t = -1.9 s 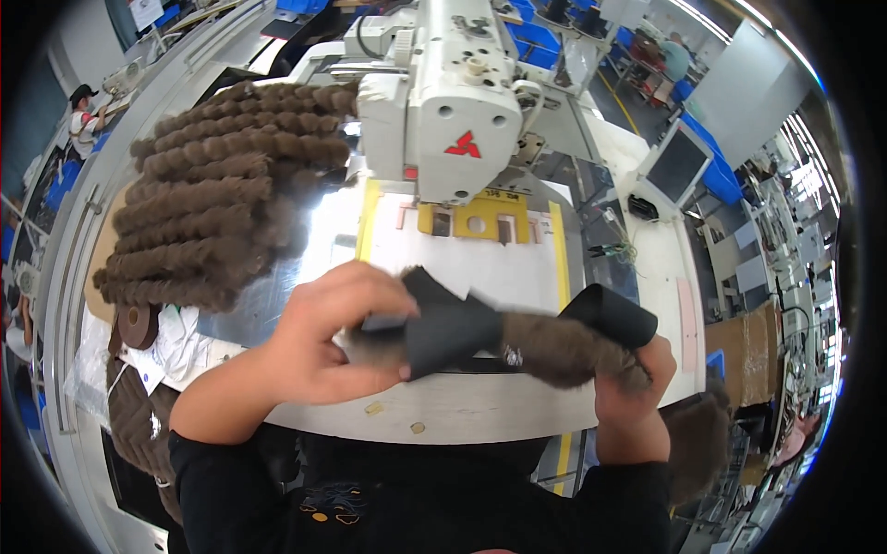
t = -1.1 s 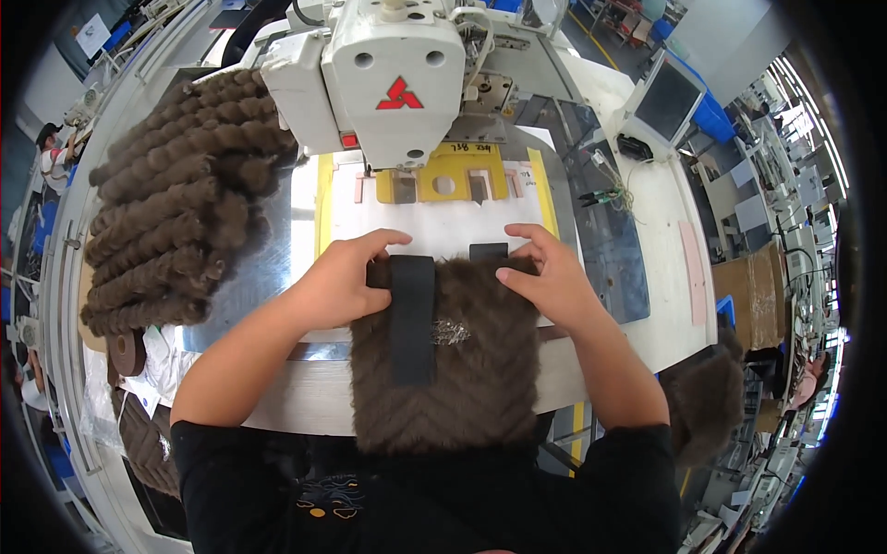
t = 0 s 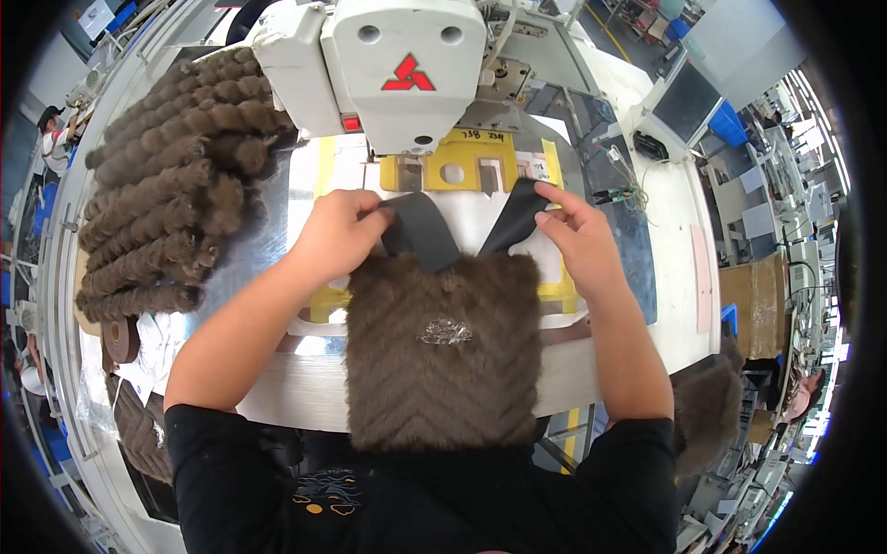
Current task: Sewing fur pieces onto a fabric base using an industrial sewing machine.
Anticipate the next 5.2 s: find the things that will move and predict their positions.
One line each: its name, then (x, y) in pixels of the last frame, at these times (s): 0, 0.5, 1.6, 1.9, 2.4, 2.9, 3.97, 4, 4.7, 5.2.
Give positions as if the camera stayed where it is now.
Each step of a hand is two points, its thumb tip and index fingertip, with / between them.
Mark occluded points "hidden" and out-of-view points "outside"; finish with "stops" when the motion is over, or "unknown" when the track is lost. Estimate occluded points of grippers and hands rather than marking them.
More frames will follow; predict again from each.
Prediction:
brown fur panel with black straps: (443, 350) (446, 326) (471, 316) (453, 310) (446, 271) (452, 258) (452, 260) (452, 261) (450, 260) (451, 269)
left hand: (381, 215)/(379, 226) (352, 159)/(339, 169) (409, 270)/(409, 235) (383, 262)/(382, 229) (372, 211)/(365, 182) (365, 214)/(356, 189) (351, 219)/(351, 209) (351, 220)/(350, 209) (366, 210)/(366, 198) (373, 218)/(374, 190)
right hand: (538, 220)/(535, 190) (545, 180)/(545, 159) (553, 273)/(555, 250) (539, 265)/(540, 240) (525, 213)/(524, 194) (525, 206)/(530, 169) (527, 214)/(527, 173) (527, 214)/(526, 173) (530, 206)/(522, 181) (542, 203)/(531, 180)

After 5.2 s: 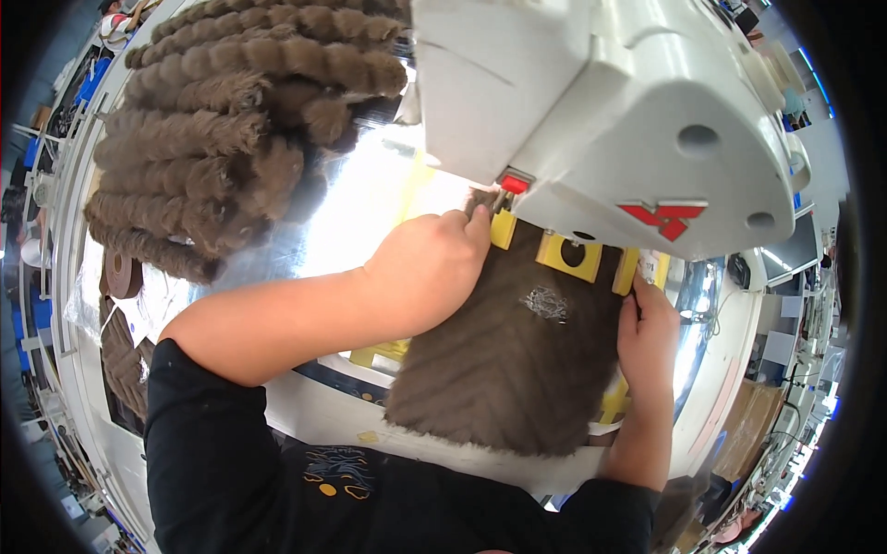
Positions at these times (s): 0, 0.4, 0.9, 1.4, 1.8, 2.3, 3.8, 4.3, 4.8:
brown fur panel with black straps: (520, 339) (515, 335) (518, 332) (517, 322) (516, 316) (538, 350) stops
long ribbed brown fur strip: hidden hidden hidden hidden (222, 97) (567, 385) (568, 414) (555, 407) (451, 380)
left hand: (459, 250)/(470, 214) (456, 241)/(463, 227) (458, 241)/(467, 226) (295, 134)/(307, 111) (175, 144)/(187, 104) (535, 350)/(595, 339) (501, 468)/(542, 461) (505, 508)/(550, 412) (395, 440)/(455, 280)
right hand: (634, 300)/(634, 269) (633, 295)/(633, 268) (636, 290)/(635, 262) (634, 287)/(638, 256) (629, 285)/(639, 257) (637, 420)/(659, 375) (565, 402)/(558, 363) (565, 405)/(588, 384) (461, 469)/(500, 442)

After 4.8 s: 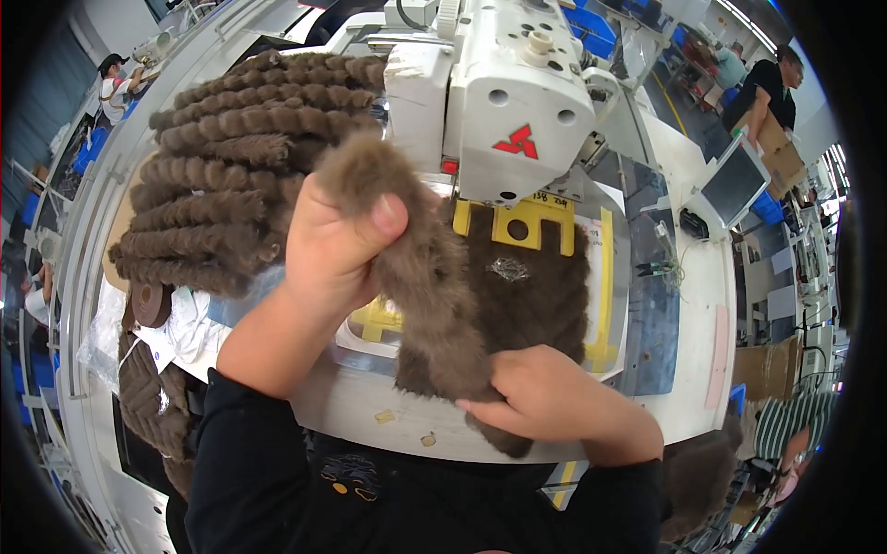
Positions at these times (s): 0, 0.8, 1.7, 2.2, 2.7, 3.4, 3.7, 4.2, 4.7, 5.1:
long ribbed brown fur strip: (432, 288) (506, 383) (475, 334) (481, 333) (476, 332) (480, 324) stops
left hand: (390, 221)/(412, 186) (482, 342)/(514, 320) (458, 286)/(494, 262) (469, 287)/(492, 258) (464, 266)/(481, 247) (466, 259)/(474, 247) (465, 261)/(473, 250) (466, 260)/(476, 248) (468, 260)/(479, 240) (466, 267)/(480, 245)
right hand: (468, 413)/(499, 390) (523, 363)/(545, 331) (487, 231)/(493, 217) (488, 223)/(498, 195) (483, 216)/(493, 192) (500, 220)/(499, 201) (507, 219)/(506, 204) (512, 223)/(512, 220) (515, 251)/(504, 236) (512, 256)/(496, 237)

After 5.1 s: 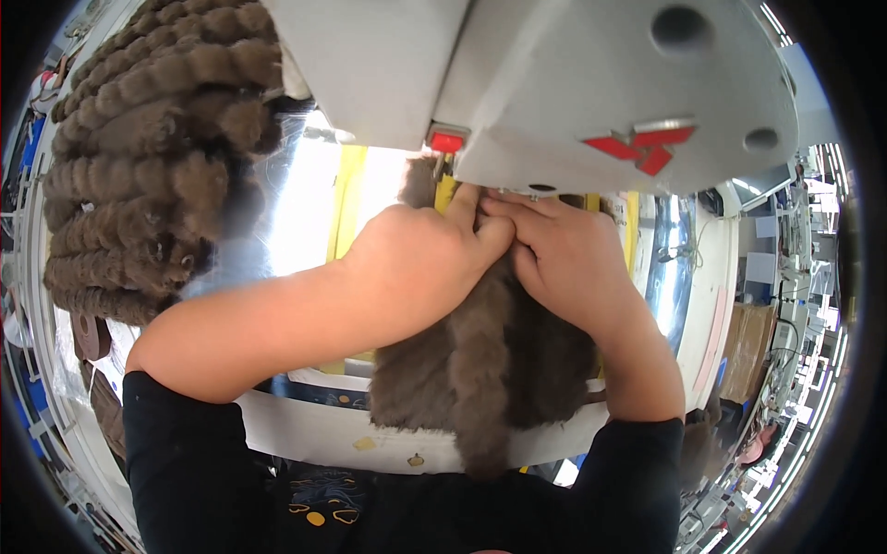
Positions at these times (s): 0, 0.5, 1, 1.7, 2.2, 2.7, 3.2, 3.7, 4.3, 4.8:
long ribbed brown fur strip: (480, 330) (478, 331) (480, 333) (480, 331) (499, 334) (503, 336) (505, 327) (478, 318) (464, 317) (457, 315)
left hand: (453, 252)/(472, 220) (451, 248)/(472, 212) (452, 253)/(465, 220) (458, 259)/(465, 236) (476, 294)/(506, 244) (479, 291)/(496, 258) (482, 260)/(495, 237) (460, 246)/(471, 223) (446, 241)/(463, 212) (426, 233)/(451, 205)
right hand: (517, 238)/(495, 209) (514, 237)/(493, 203) (516, 238)/(495, 201) (533, 226)/(513, 203) (538, 226)/(516, 205) (542, 221)/(515, 200) (547, 195)/(528, 185) (527, 166)/(524, 162) (536, 209)/(515, 194) (514, 230)/(483, 201)

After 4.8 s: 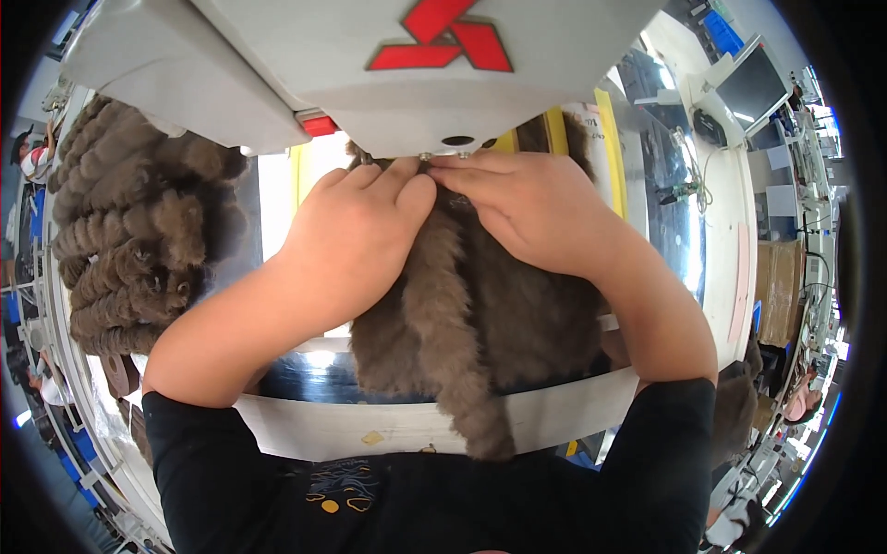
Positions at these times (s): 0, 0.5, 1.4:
long ribbed brown fur strip: (438, 298) (430, 301) (439, 319)
left hand: (393, 220)/(411, 187) (389, 222)/(406, 192) (400, 258)/(424, 218)
right hand: (484, 199)/(444, 175) (477, 206)/(445, 183) (491, 238)/(479, 233)

